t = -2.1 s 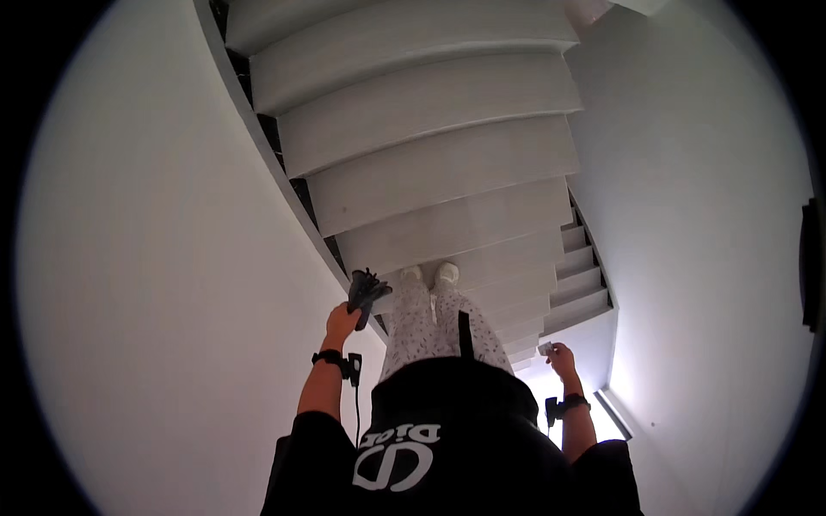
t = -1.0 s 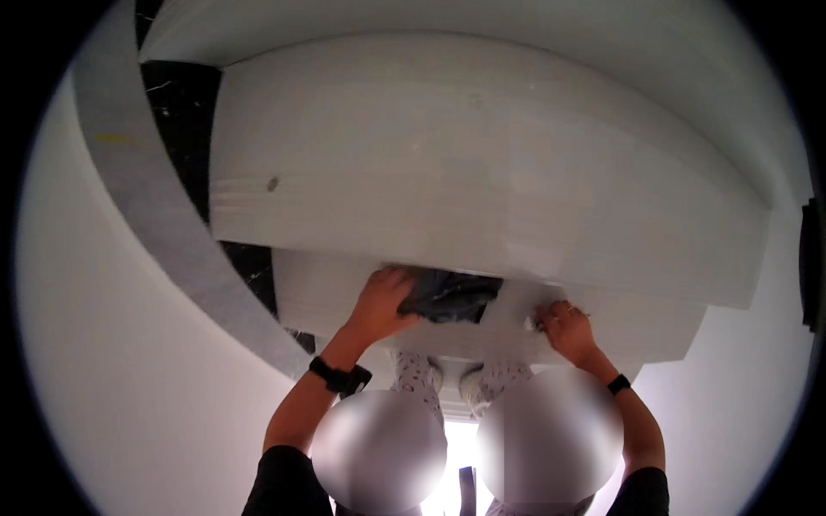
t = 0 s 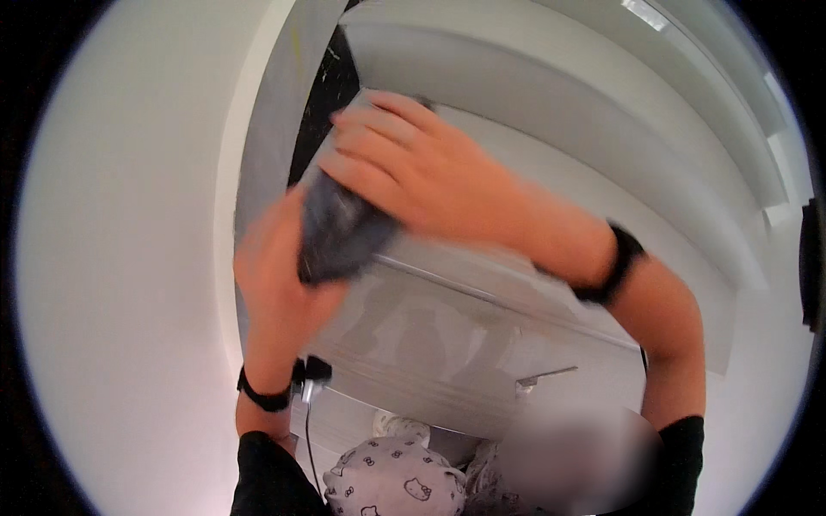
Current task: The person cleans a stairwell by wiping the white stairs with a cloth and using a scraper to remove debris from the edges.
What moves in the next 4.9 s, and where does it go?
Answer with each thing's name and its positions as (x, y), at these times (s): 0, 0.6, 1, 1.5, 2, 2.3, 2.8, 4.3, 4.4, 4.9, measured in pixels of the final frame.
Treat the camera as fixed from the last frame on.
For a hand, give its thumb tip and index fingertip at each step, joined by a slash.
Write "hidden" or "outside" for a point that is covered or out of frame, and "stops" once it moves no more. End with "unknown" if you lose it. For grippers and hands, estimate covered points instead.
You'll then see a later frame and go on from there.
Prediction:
dark gray cloth: (346, 222) (524, 192) (678, 287) (551, 120) (395, 100) (483, 121) (672, 219) (655, 238) (650, 235) (660, 228)
left hand: (344, 254)/(312, 192) (519, 226)/(511, 198) (657, 307)/(658, 288) (517, 155)/(523, 118) (395, 120)/(381, 100) (478, 141)/(470, 118) (657, 228)/(655, 222) (644, 241)/(651, 222) (643, 243)/(651, 221) (661, 234)/(662, 213)
right hand: (372, 192)/(341, 164) (526, 187)/(515, 170) (672, 293)/(679, 274) (568, 123)/(568, 92) (408, 90)/(401, 81) (502, 120)/(496, 107) (669, 225)/(673, 208) (682, 225)/(680, 214) (675, 215)/(672, 203) (676, 222)/(673, 209)

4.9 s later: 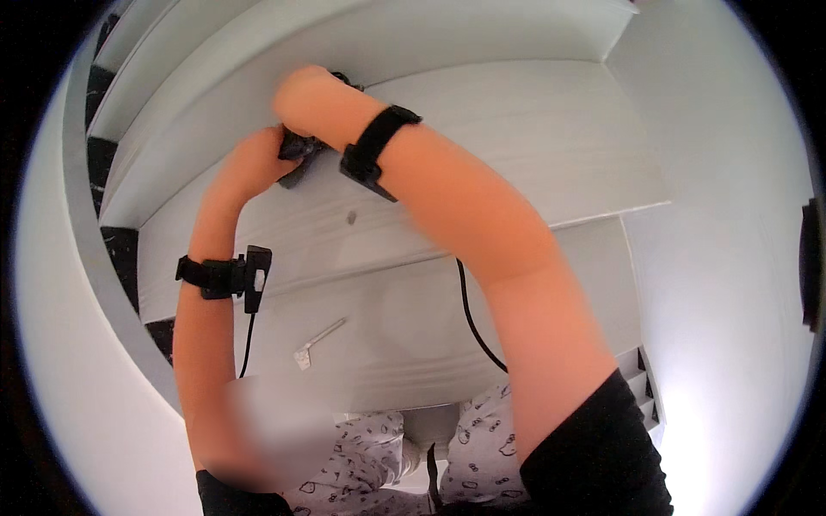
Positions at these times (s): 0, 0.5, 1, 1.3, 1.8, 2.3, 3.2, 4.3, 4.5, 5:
dark gray cloth: (302, 150) (468, 99) (320, 99) (243, 209) (431, 156) (474, 119) (372, 148) (277, 267) (312, 236) (499, 180)
left hand: (295, 158)/(289, 140) (447, 113)/(444, 100) (297, 126)/(295, 96) (225, 233)/(216, 213) (440, 193)/(420, 189) (465, 157)/(457, 141) (372, 161)/(359, 154) (277, 278)/(259, 270) (313, 246)/(294, 241) (510, 223)/(493, 212)
right hand: (311, 124)/(308, 116) (483, 97)/(470, 86) (352, 85)/(340, 76) (253, 179)/(239, 181) (434, 147)/(410, 148) (488, 102)/(454, 92) (375, 121)/(359, 117) (270, 237)/(267, 235) (307, 206)/(299, 206) (508, 175)/(489, 172)

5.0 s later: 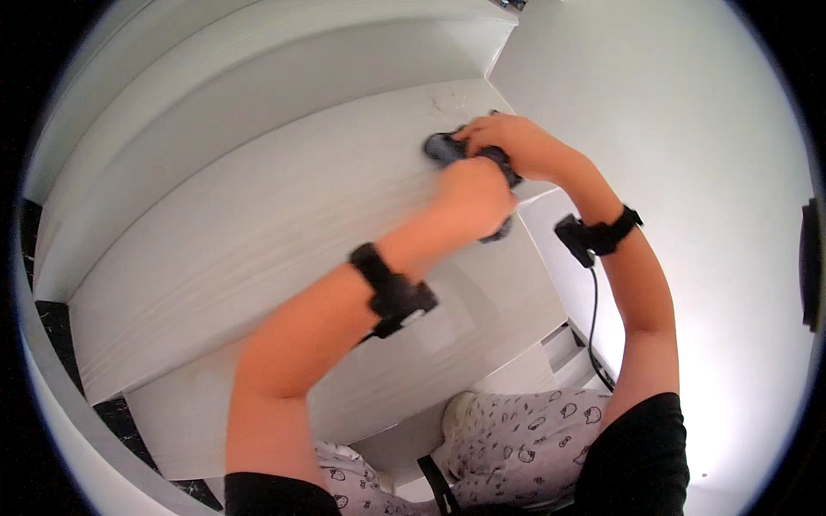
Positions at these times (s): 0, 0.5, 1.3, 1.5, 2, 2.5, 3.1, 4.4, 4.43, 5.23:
dark gray cloth: (488, 161) (568, 177) (342, 144) (340, 163) (410, 118) (521, 101) (412, 121) (379, 100) (387, 97) (586, 168)
left hand: (506, 201)/(483, 194) (565, 209)/(558, 191) (351, 167)/(327, 161) (285, 163)/(272, 172) (318, 136)/(303, 144) (307, 134)/(307, 133) (320, 133)/(323, 135) (327, 140)/(332, 139) (327, 142)/(331, 140) (260, 377)/(262, 360)
right hand: (496, 156)/(477, 154) (571, 175)/(564, 168) (354, 129)/(329, 124) (310, 168)/(318, 143) (394, 105)/(395, 92) (512, 79)/(510, 82) (401, 104)/(384, 109) (362, 86)/(349, 84) (372, 82)/(359, 80) (581, 147)/(575, 143)

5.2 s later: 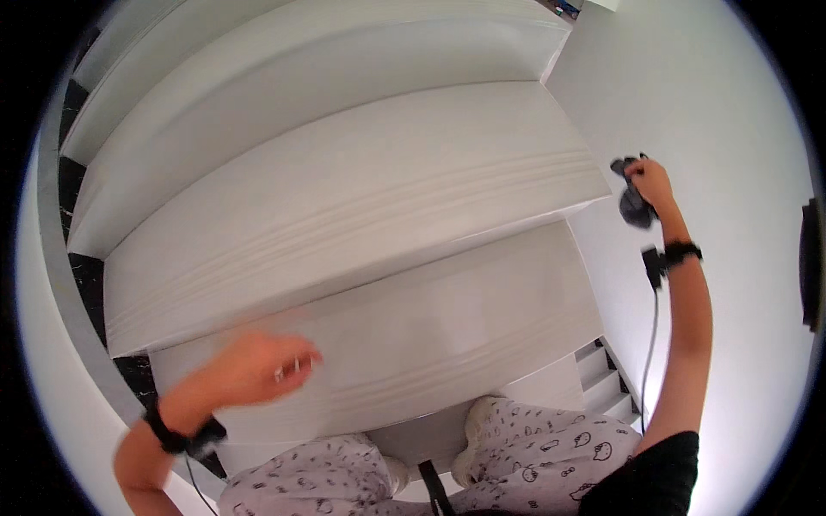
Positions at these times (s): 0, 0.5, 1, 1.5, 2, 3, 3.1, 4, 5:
dark gray cloth: (634, 197) (476, 312) (480, 336) stops
small metal scraper: (291, 374) (295, 375) (420, 314) (578, 221) (594, 214) (590, 202) (589, 206) (590, 218) (551, 222)
left hand: (300, 367)/(305, 350) (274, 391)/(276, 379) (433, 308)/(463, 290) (471, 257)/(501, 215) (478, 265)/(513, 224) (478, 258)/(516, 216) (480, 258)/(518, 216) (471, 258)/(516, 218) (459, 251)/(515, 215)
right hand: (631, 176)/(626, 172) (492, 344)/(479, 340) (438, 334)/(434, 307) (583, 226)/(583, 225) (591, 216)/(591, 199) (587, 211)/(586, 186) (588, 212)/(590, 186) (580, 223)/(589, 204) (551, 226)/(560, 210)

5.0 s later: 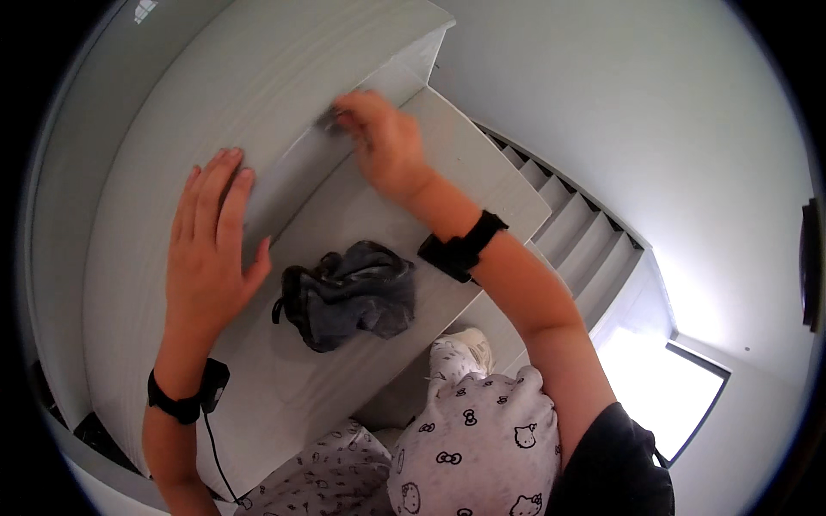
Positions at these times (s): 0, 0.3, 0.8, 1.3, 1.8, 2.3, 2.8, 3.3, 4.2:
small metal scraper: (336, 121) (348, 110) (321, 121) (357, 92) (353, 92) (311, 149) (324, 142) (481, 68) (395, 86)
left hand: (245, 237)/(252, 167) (247, 239)/(254, 167) (253, 244)/(251, 173) (271, 245)/(261, 178) (278, 241)/(262, 172) (276, 240)/(263, 170) (276, 239)/(258, 167) (253, 218)/(250, 215) (253, 233)/(256, 207)
right hand: (361, 115)/(350, 92) (376, 105)/(366, 75) (346, 114)/(324, 75) (356, 86)/(344, 54) (345, 99)/(335, 68) (333, 124)/(311, 88) (344, 127)/(324, 86) (467, 75)/(485, 47) (393, 87)/(409, 75)

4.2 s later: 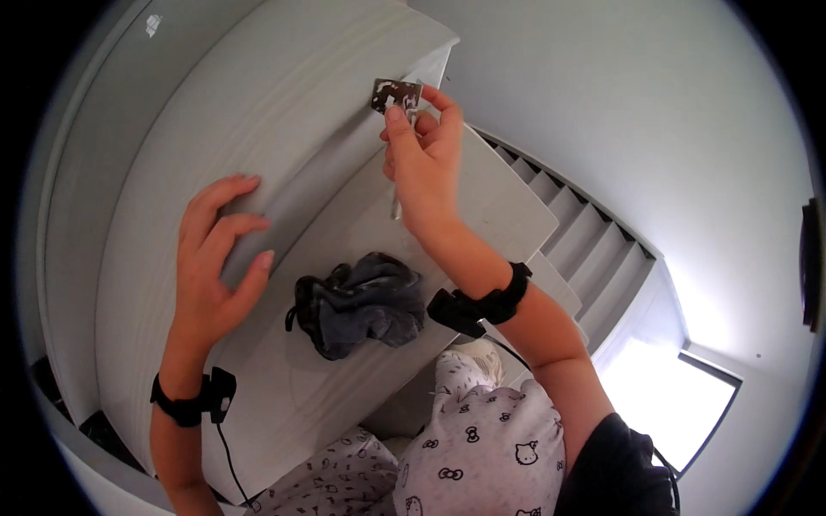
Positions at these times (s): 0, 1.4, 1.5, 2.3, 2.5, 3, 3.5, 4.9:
small metal scraper: (399, 103) (437, 43) (446, 43) (446, 39) (444, 45) (439, 49) (426, 61) (438, 27)
left hand: (255, 254)/(258, 230) (328, 161)/(347, 90) (326, 163)/(343, 93) (329, 172)/(340, 103) (332, 174)/(343, 105) (335, 181)/(346, 118) (336, 180)/(347, 115) (321, 165)/(337, 86)
right hand: (396, 105)/(413, 92) (452, 34)/(464, 25) (453, 33)/(465, 24) (451, 31)/(458, 26) (451, 29)/(466, 28) (444, 32)/(463, 44) (436, 45)/(452, 35) (423, 39)/(442, 6)

